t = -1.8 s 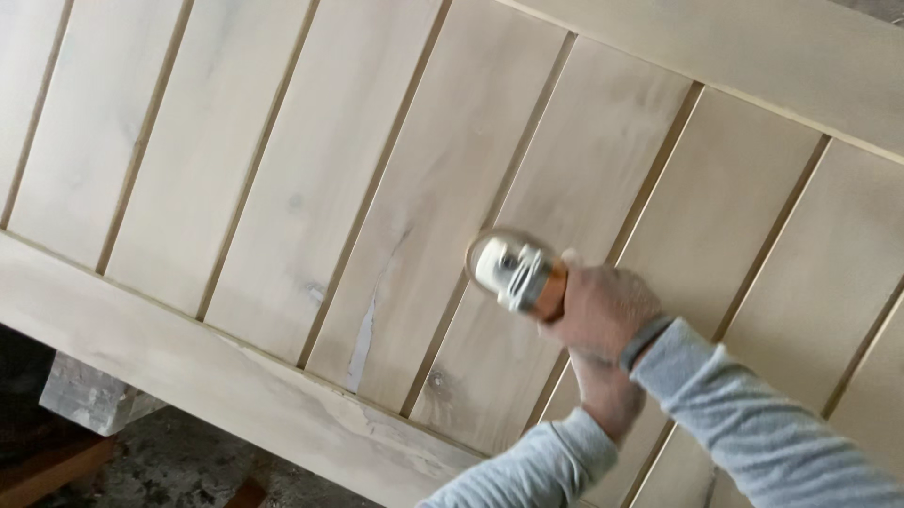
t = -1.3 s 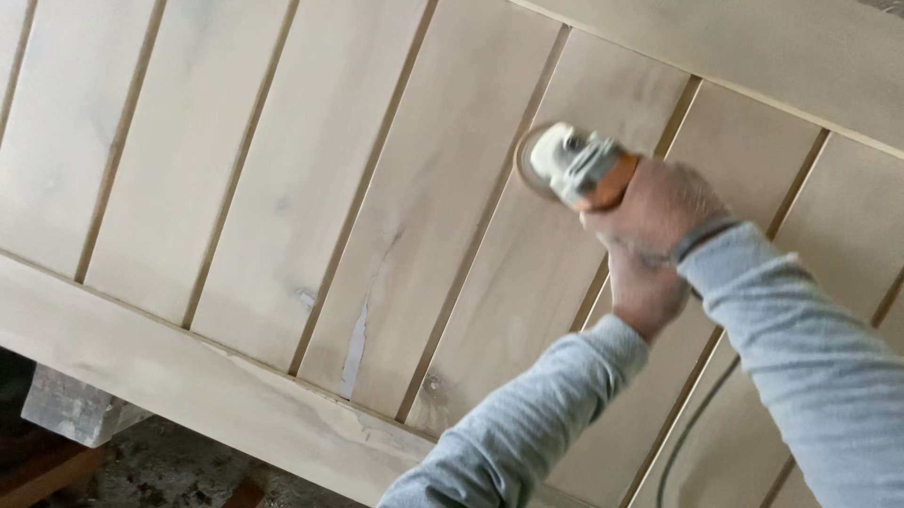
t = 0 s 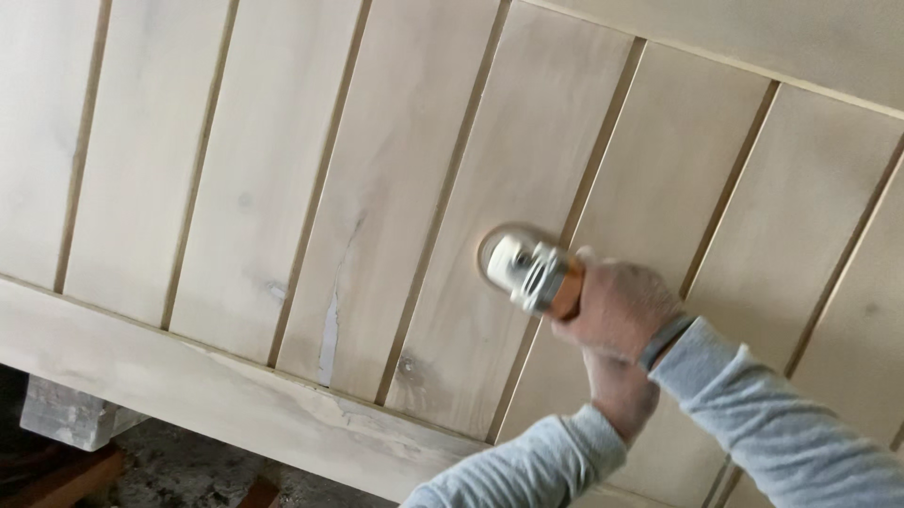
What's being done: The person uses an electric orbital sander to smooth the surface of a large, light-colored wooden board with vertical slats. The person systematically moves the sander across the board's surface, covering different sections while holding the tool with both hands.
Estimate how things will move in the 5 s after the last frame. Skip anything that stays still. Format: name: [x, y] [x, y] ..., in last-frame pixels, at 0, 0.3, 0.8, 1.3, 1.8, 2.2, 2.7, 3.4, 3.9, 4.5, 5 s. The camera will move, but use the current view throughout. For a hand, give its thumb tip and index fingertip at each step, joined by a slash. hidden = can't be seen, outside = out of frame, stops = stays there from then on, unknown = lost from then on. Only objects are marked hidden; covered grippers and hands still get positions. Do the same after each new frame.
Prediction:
orange and gray corded electric sander: [565, 291] [542, 273] [632, 111] [569, 100] [503, 283] [549, 138] [582, 63] [622, 176] [550, 278] [595, 68] [529, 167]
left hand: [670, 339]/[664, 320] [655, 321]/[644, 305] [715, 187]/[653, 155] [657, 161]/[595, 128] [618, 311]/[595, 289] [646, 193]/[606, 163] [667, 136]/[614, 109] [706, 253]/[675, 224] [663, 328]/[655, 315] [681, 143]/[622, 116] [622, 219]/[560, 184]
right hand: [551, 315]/[583, 281] [533, 303]/[558, 261] [602, 151]/[636, 124] [553, 139]/[591, 106] [510, 306]/[531, 262] [528, 172]/[558, 146] [559, 106]/[595, 76] [596, 212]/[621, 190] [543, 301]/[567, 262] [563, 109]/[602, 73] [519, 204]/[549, 178]

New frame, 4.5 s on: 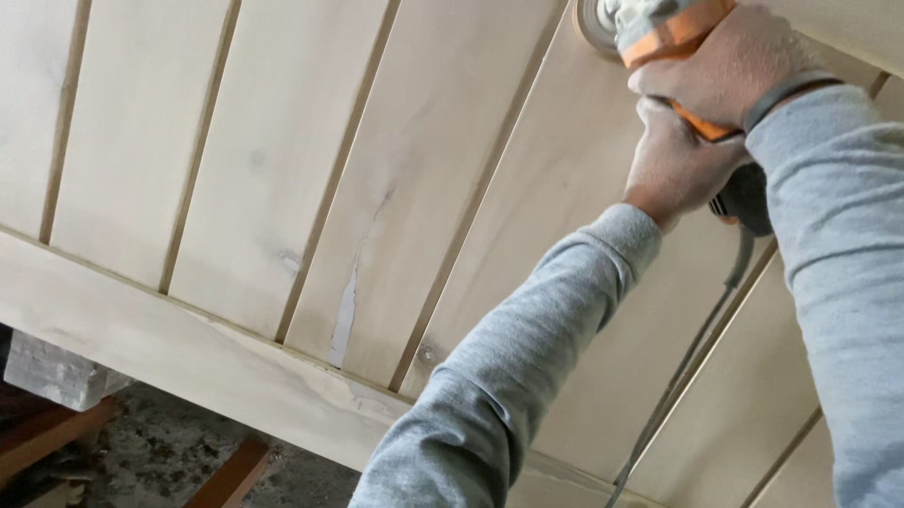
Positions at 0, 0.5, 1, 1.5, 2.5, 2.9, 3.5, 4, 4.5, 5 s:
orange and gray corded electric sander: [679, 38] [588, 148] [513, 318] outside outside outside outside outside outside outside
left hand: [772, 135]/[697, 98] [697, 217]/[620, 170] [619, 378]/[583, 331] outside outside outside outside outside outside outside
right hand: [636, 84]/[683, 45] [573, 189]/[607, 162] [516, 353]/[545, 319] outside outside outside outside outside outside outside/[819, 485]

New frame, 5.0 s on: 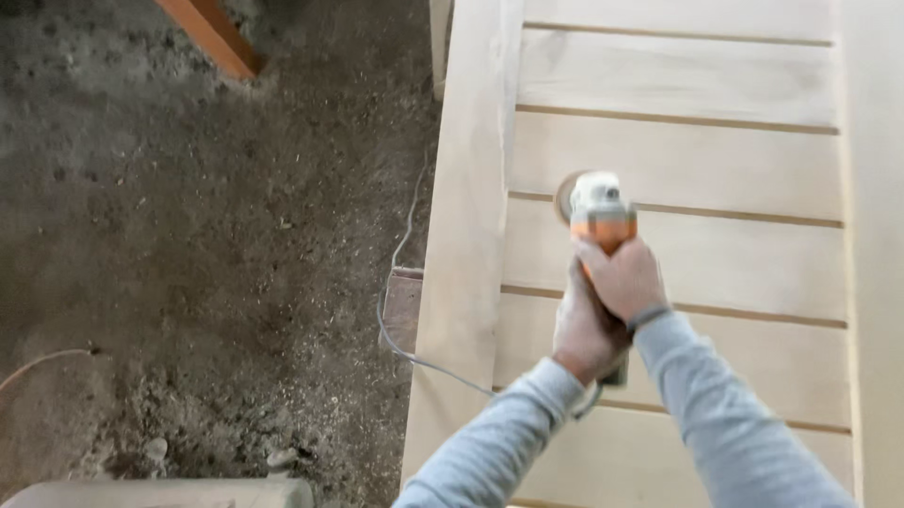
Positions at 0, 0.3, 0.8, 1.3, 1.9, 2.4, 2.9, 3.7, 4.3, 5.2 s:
orange and gray corded electric sander: [605, 234] [567, 135] [557, 108] [551, 128] [552, 206] [642, 216] [735, 220] [870, 233] [755, 204] [576, 171]
left hand: [657, 309]/[597, 243] [610, 201]/[552, 158] [594, 165]/[540, 131] [590, 185]/[536, 150] [602, 259]/[541, 221] [716, 274]/[653, 240] [811, 284]/[728, 242] outside/[850, 248] [812, 271]/[741, 227] [629, 232]/[592, 204]
right hand: [578, 240]/[605, 248] [546, 144]/[569, 151] [536, 117]/[558, 125] [530, 140]/[551, 146] [531, 220]/[562, 221] [621, 232]/[648, 229] [710, 235]/[734, 233] [834, 238]/[845, 247] [729, 216]/[746, 222] [563, 188]/[591, 184]

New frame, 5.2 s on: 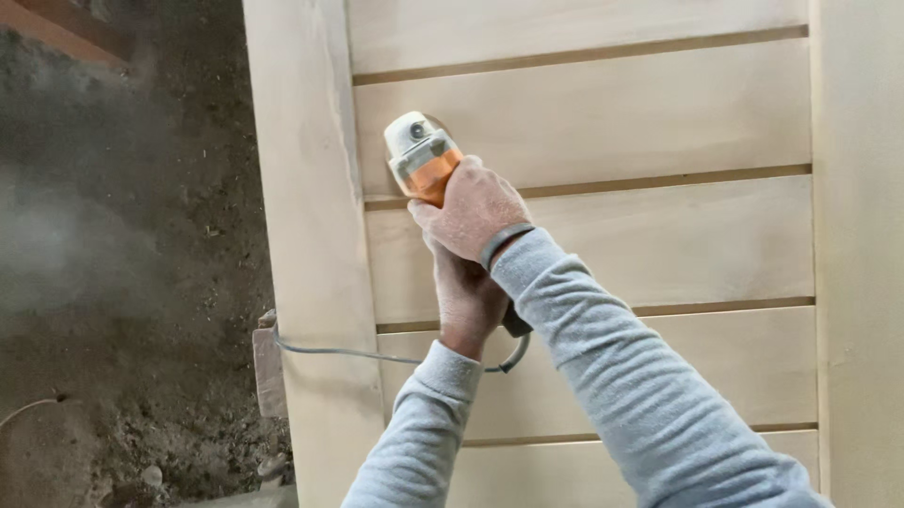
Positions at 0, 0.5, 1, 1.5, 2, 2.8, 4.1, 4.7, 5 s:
orange and gray corded electric sander: [434, 175] [640, 166] [781, 172] [805, 132] [614, 131] [418, 147] [813, 77] [638, 80] [551, 90]
left hand: [514, 247]/[465, 213] [726, 256]/[659, 210] [845, 274]/[748, 200] [837, 242]/[758, 166] [679, 229]/[593, 166] [498, 219]/[451, 184] [860, 193]/[776, 123] [702, 182]/[617, 122] [617, 188]/[536, 130]
right hand: [416, 204]/[463, 184] [609, 193]/[639, 183] [740, 188]/[754, 191] [758, 149]/[772, 158] [585, 154]/[605, 154] [404, 174]/[448, 156] [766, 97]/[782, 106] [605, 104]/[628, 109] [524, 116]/[550, 119]

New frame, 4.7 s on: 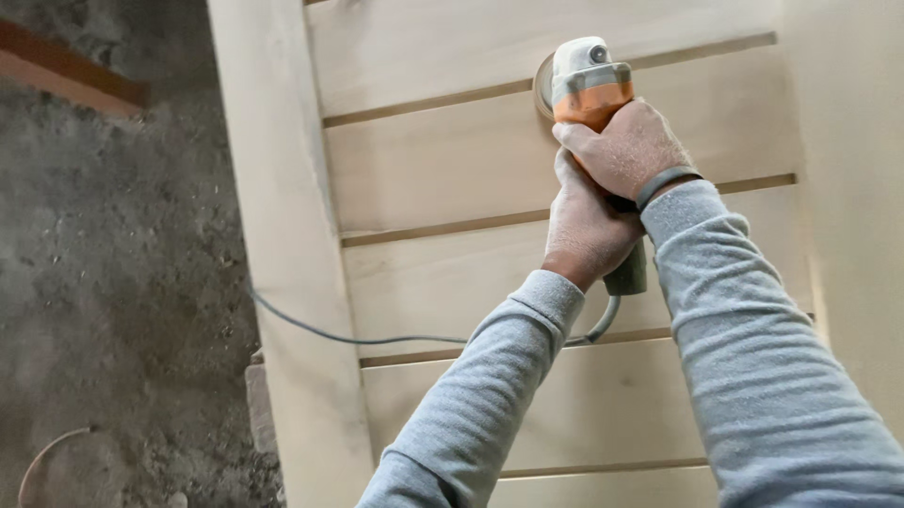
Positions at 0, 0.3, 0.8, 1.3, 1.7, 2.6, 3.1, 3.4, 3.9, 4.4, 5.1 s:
orange and gray corded electric sander: [593, 106] [507, 122] [385, 138] [385, 164] [548, 132] [789, 142] [748, 221] [651, 224] [449, 248] [363, 210] [373, 312]
left hand: [662, 205]/[577, 147] [574, 215]/[496, 160] [455, 220]/[399, 178] [475, 230]/[423, 191] [626, 221]/[567, 180] [853, 265]/[754, 188] [784, 335]/[690, 243] [699, 335]/[618, 255] [510, 342]/[439, 276] [421, 299]/[357, 240] [421, 410]/[362, 334]
right hand: [564, 131]/[592, 131] [484, 148]/[514, 147] [366, 166]/[405, 157] [372, 192]/[415, 173] [528, 164]/[560, 158] [746, 161]/[771, 169] [706, 229]/[732, 233] [615, 238]/[644, 237] [424, 270]/[462, 259] [344, 231]/[388, 218] [350, 329]/[401, 314]

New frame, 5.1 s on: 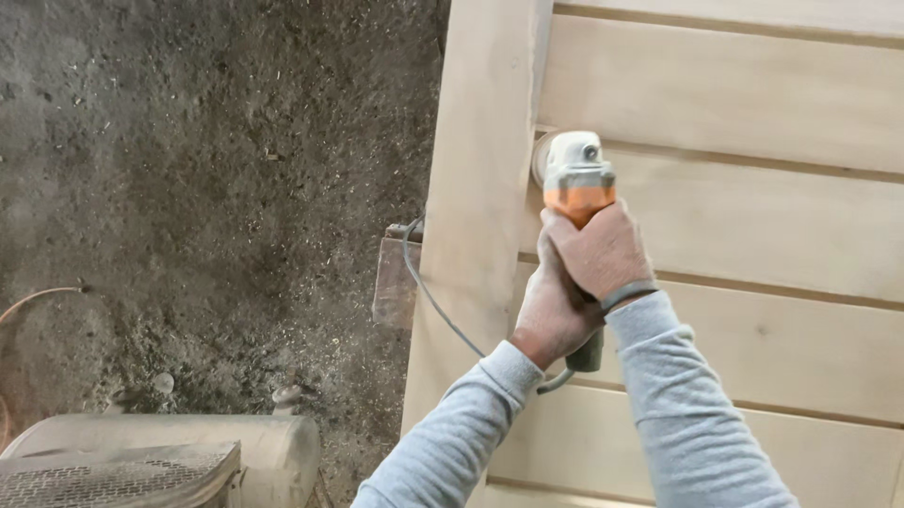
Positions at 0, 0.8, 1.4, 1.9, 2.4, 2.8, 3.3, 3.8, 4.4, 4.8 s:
orange and gray corded electric sander: [579, 202] [591, 318] [763, 337] outside outside outside [901, 335] [774, 311] [616, 278] [603, 287]
left hand: [626, 299]/[558, 222] [658, 407]/[608, 346] [832, 438]/[763, 369] outside/[878, 362] outside outside outside/[856, 351] [812, 412]/[740, 328] [675, 371]/[608, 303] [675, 371]/[619, 317]
right hand: [549, 214]/[587, 216] [566, 335]/[609, 325] [732, 349]/[768, 344] [883, 349]/[894, 356] outside outside [861, 333]/[852, 335] [738, 313]/[744, 314] [587, 294]/[627, 279] [580, 304]/[622, 292]

